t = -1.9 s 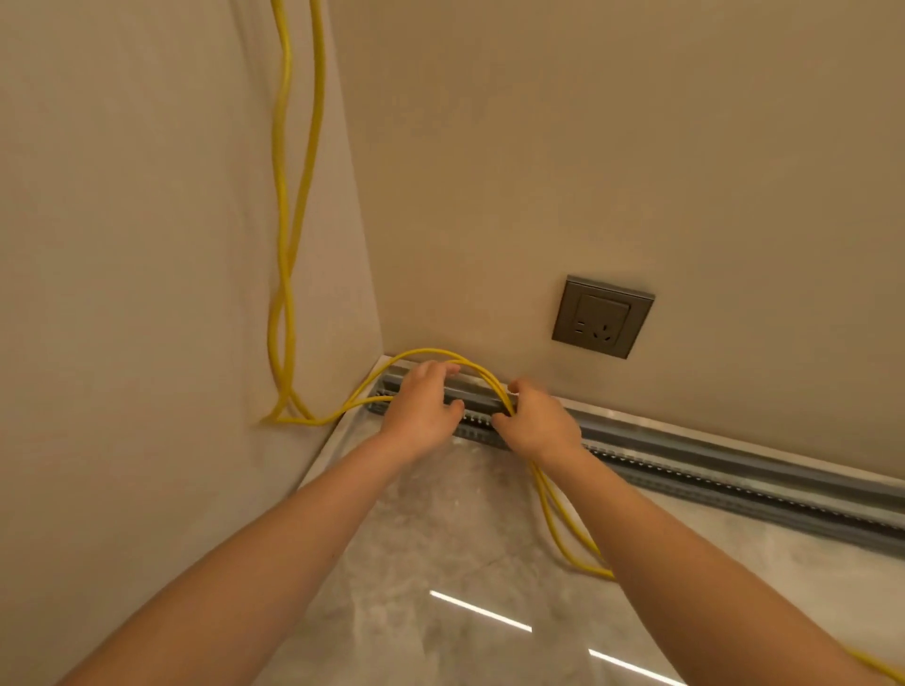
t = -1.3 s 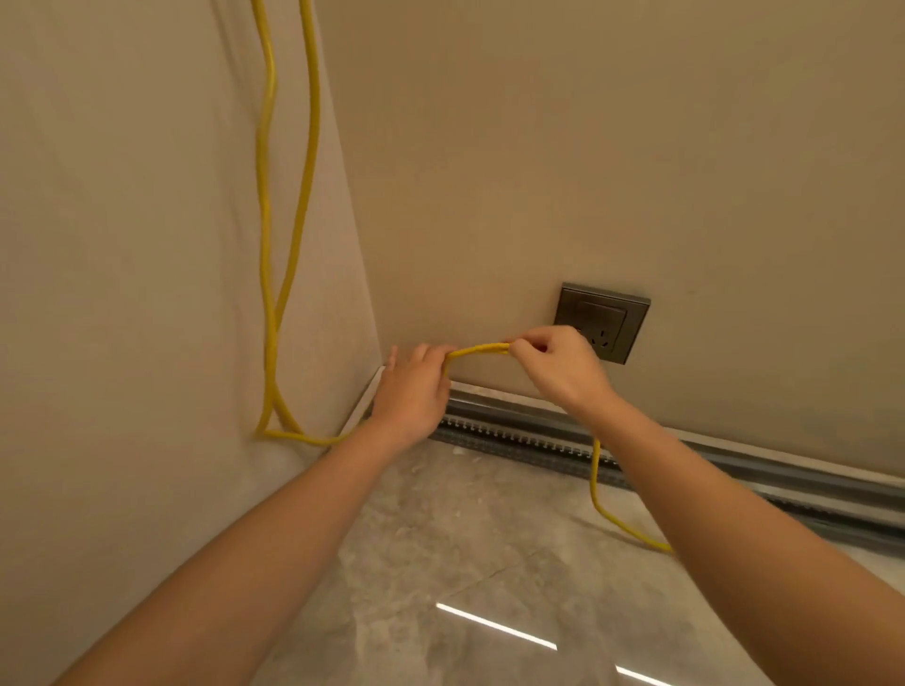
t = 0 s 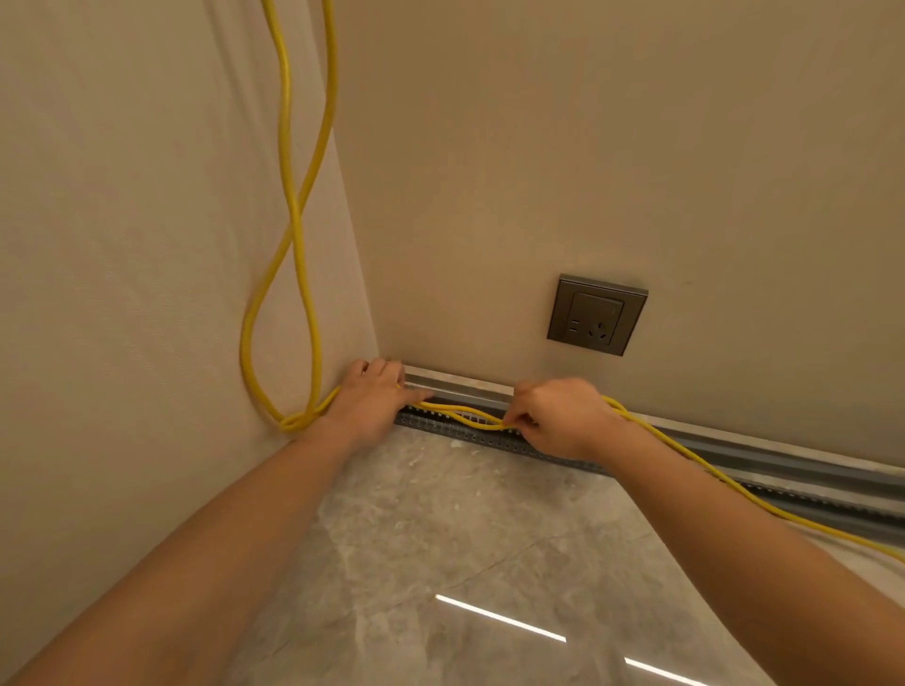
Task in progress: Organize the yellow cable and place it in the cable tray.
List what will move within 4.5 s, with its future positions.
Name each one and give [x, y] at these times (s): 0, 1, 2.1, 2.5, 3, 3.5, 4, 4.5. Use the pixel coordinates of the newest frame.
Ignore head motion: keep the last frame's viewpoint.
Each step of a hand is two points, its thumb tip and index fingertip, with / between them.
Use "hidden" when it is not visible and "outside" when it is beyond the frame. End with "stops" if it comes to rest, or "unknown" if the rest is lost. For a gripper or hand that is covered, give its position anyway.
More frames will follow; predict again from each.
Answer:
yellow cable: [474, 417] [472, 429] [611, 468] [623, 474] [660, 482] [724, 497] stops
gray slotted cable tray: [679, 481] [643, 468] [768, 512] [822, 527] stops
left hand: [395, 394]/[437, 377] [394, 450]/[398, 415] [587, 494]/[587, 441] [582, 498]/[593, 450] [648, 496]/[652, 467] [683, 533]/[666, 477] [691, 529]/[666, 480] [702, 521]/[663, 484]
right hand: [516, 414]/[499, 417] [518, 436]/[507, 434] [651, 486]/[638, 448] [671, 476]/[661, 480] [711, 503]/[656, 486] [791, 524]/[755, 491] [792, 504]/[764, 498] [776, 506]/[751, 500]

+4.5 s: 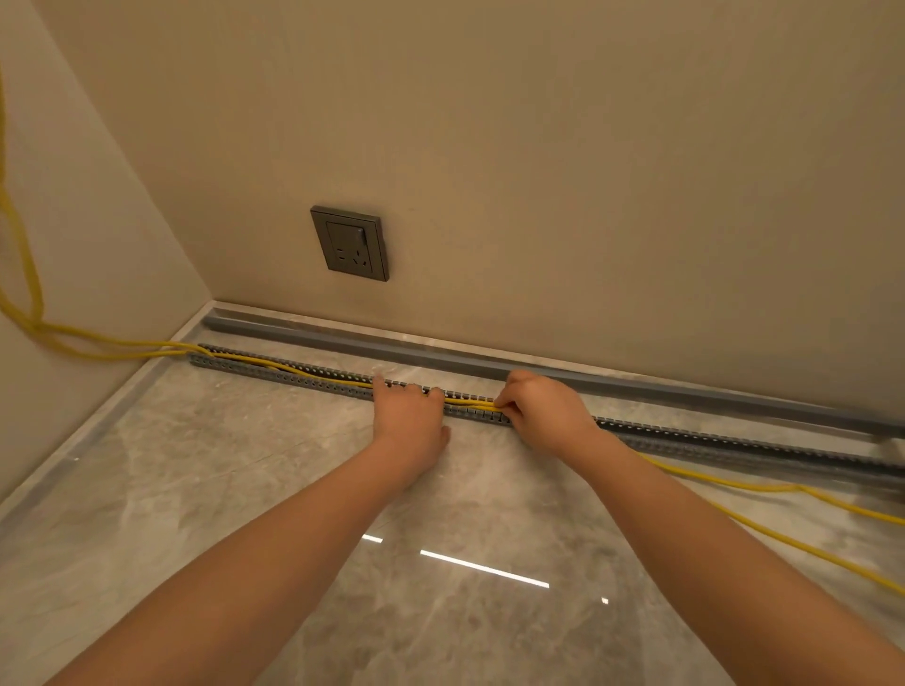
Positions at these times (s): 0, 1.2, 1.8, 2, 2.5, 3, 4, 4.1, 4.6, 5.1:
yellow cable: [474, 405] [551, 410] [566, 424] [492, 414] [497, 419] [537, 425] [577, 436] [582, 435] stops
left hand: [446, 419]/[427, 392] [511, 430]/[504, 418] [566, 440]/[538, 409] [578, 447]/[571, 424] [609, 460]/[583, 428] [634, 475]/[612, 432] [683, 474]/[667, 448] [694, 475]/[681, 444] [705, 478]/[685, 459] [701, 478]/[684, 464]
right hand: [504, 402]/[495, 401] [601, 407]/[581, 403] [609, 429]/[591, 423] [617, 437]/[578, 423] [693, 458]/[683, 447] [693, 453]/[694, 443] [697, 443]/[679, 446] [703, 444]/[680, 447] [758, 471]/[763, 449] [824, 459]/[830, 468]

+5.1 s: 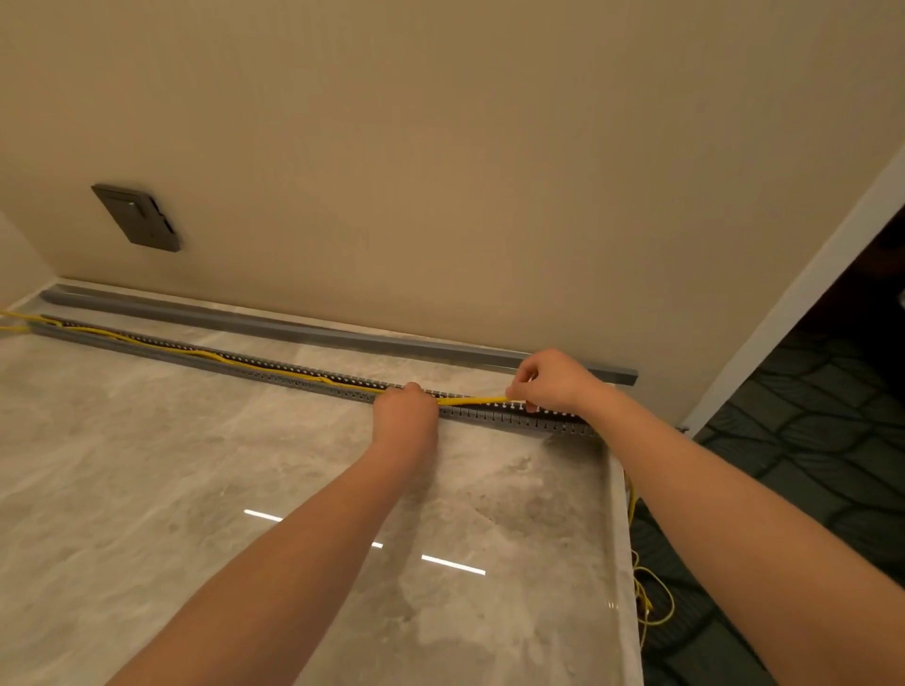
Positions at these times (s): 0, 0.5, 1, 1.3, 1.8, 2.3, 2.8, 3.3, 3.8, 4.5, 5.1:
yellow cable: [290, 375] [288, 373] [289, 374] [300, 375] [317, 378] [319, 378] [318, 377] [322, 376] [325, 376] [318, 376] [292, 377]
left hand: [422, 415]/[418, 405] [484, 426]/[494, 404] [490, 407]/[492, 407] [487, 407]/[492, 408] [492, 404]/[492, 409] [487, 406]/[491, 410] [491, 406]/[493, 408] [493, 407]/[492, 410] [496, 411]/[500, 403] [507, 409]/[526, 398] [366, 405]/[363, 378]
right hand: [505, 392]/[512, 399] [526, 393]/[514, 403] [534, 418]/[535, 402] [576, 427]/[579, 424] [646, 430]/[645, 429] [680, 428]/[671, 405] [667, 418]/[665, 408] [626, 411]/[618, 414] [614, 421]/[604, 416] [554, 419]/[561, 413] [429, 397]/[430, 393]

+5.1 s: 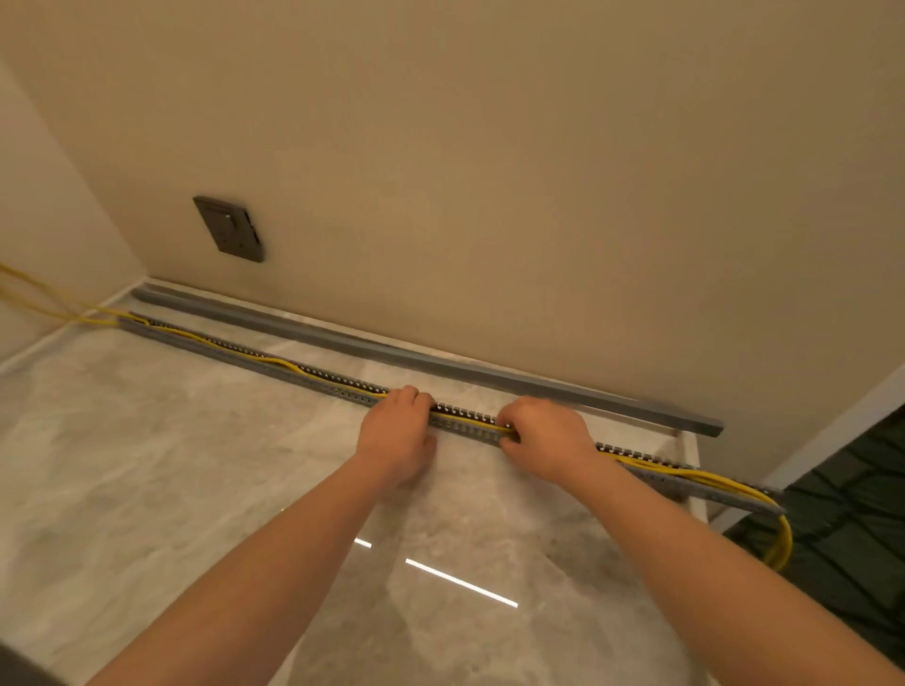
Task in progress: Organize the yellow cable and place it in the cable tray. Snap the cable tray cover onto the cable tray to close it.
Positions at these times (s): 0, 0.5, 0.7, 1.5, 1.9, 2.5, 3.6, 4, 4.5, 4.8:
yellow cable: [353, 390] outside stops
gray slotted cable tray: [375, 400] [394, 406] [394, 406] [394, 406] [394, 406] [394, 406] [394, 406] [301, 373] [264, 367] [251, 362]
long gray tray cover: [389, 355] [389, 355] [393, 348] [355, 322] [342, 362] [279, 355] [221, 339] [200, 347] [176, 309] [182, 312]
left hand: [433, 430]/[430, 402] [391, 379]/[410, 381] [363, 369]/[380, 372] [306, 336]/[305, 321] [269, 340]/[243, 325] [244, 341]/[247, 323] [188, 321]/[195, 302] [132, 329]/[121, 290] [119, 322]/[100, 280] [122, 320]/[107, 281]
right hand: [500, 430]/[499, 425] [448, 372]/[440, 350] [414, 359]/[407, 338] [382, 317]/[388, 333] [386, 349]/[397, 377] [280, 360]/[297, 349] [195, 338]/[215, 313] [163, 334]/[160, 313] [149, 293]/[161, 293] [140, 299]/[160, 309]

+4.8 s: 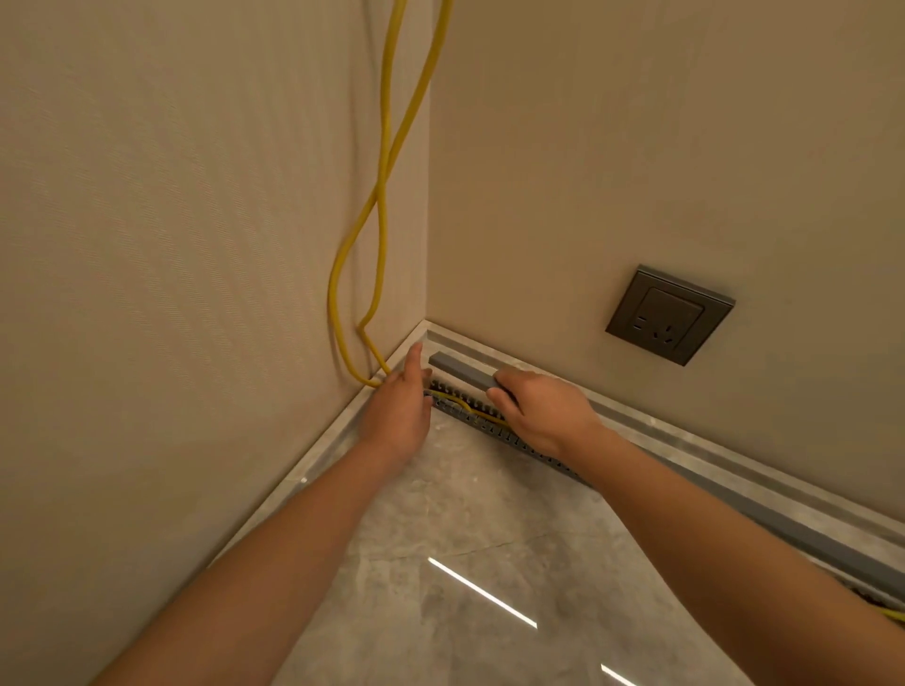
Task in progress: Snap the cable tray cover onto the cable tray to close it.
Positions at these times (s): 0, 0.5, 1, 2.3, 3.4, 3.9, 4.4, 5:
gray slotted cable tray: [665, 509] [665, 509] [665, 509] [640, 516] [637, 512] [662, 526] [662, 537] [652, 534]
long gray tray cover: [679, 475] [667, 474] [668, 500] [646, 496] [642, 492] [661, 506] [663, 514] [653, 508]
left hand: [427, 392]/[414, 338] [425, 395]/[418, 345] [425, 400]/[431, 350] [425, 405]/[443, 380] [431, 408]/[440, 382] [436, 426]/[446, 388] [427, 448]/[429, 418] [433, 438]/[431, 416]
right hand: [491, 387]/[500, 397] [498, 400]/[501, 400] [480, 414]/[480, 403] [452, 420]/[461, 390] [448, 419]/[453, 385] [452, 423]/[448, 424] [450, 432]/[462, 419] [448, 429]/[463, 427]

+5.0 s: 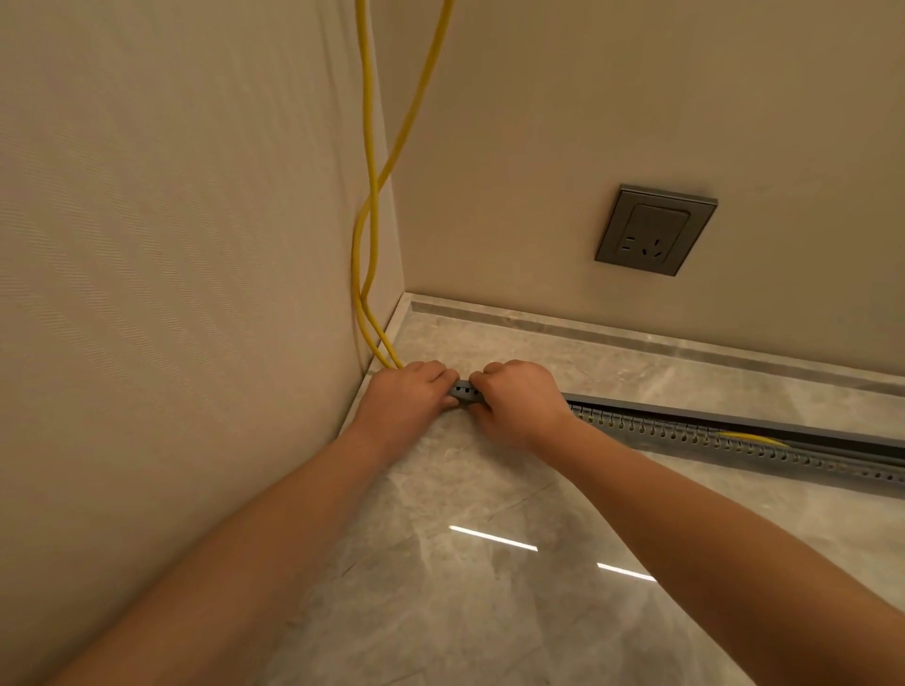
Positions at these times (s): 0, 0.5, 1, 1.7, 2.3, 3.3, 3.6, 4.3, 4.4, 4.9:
gray slotted cable tray: [679, 438] [701, 446] [722, 449] [724, 451] [764, 457] [801, 464] [812, 468] [828, 466] [832, 471] [825, 481]
long gray tray cover: [679, 414] [703, 423] [727, 427] [729, 433] [774, 439] [821, 450] [832, 450] [842, 452] [845, 455] [841, 465]
left hand: [451, 406]/[444, 386] [460, 406]/[462, 377] [504, 422]/[499, 394] [500, 426]/[495, 401] [556, 446]/[562, 415] [637, 438]/[642, 400] [668, 459]/[663, 424] [675, 440]/[668, 412] [677, 447]/[674, 411] [688, 454]/[675, 429]
right hand: [467, 393]/[479, 388] [513, 410]/[524, 400] [524, 411]/[529, 391] [549, 421]/[553, 408] [595, 434]/[601, 413] [675, 446]/[668, 413] [686, 458]/[689, 426] [691, 441]/[685, 422] [687, 445]/[676, 424] [728, 449]/[700, 451]

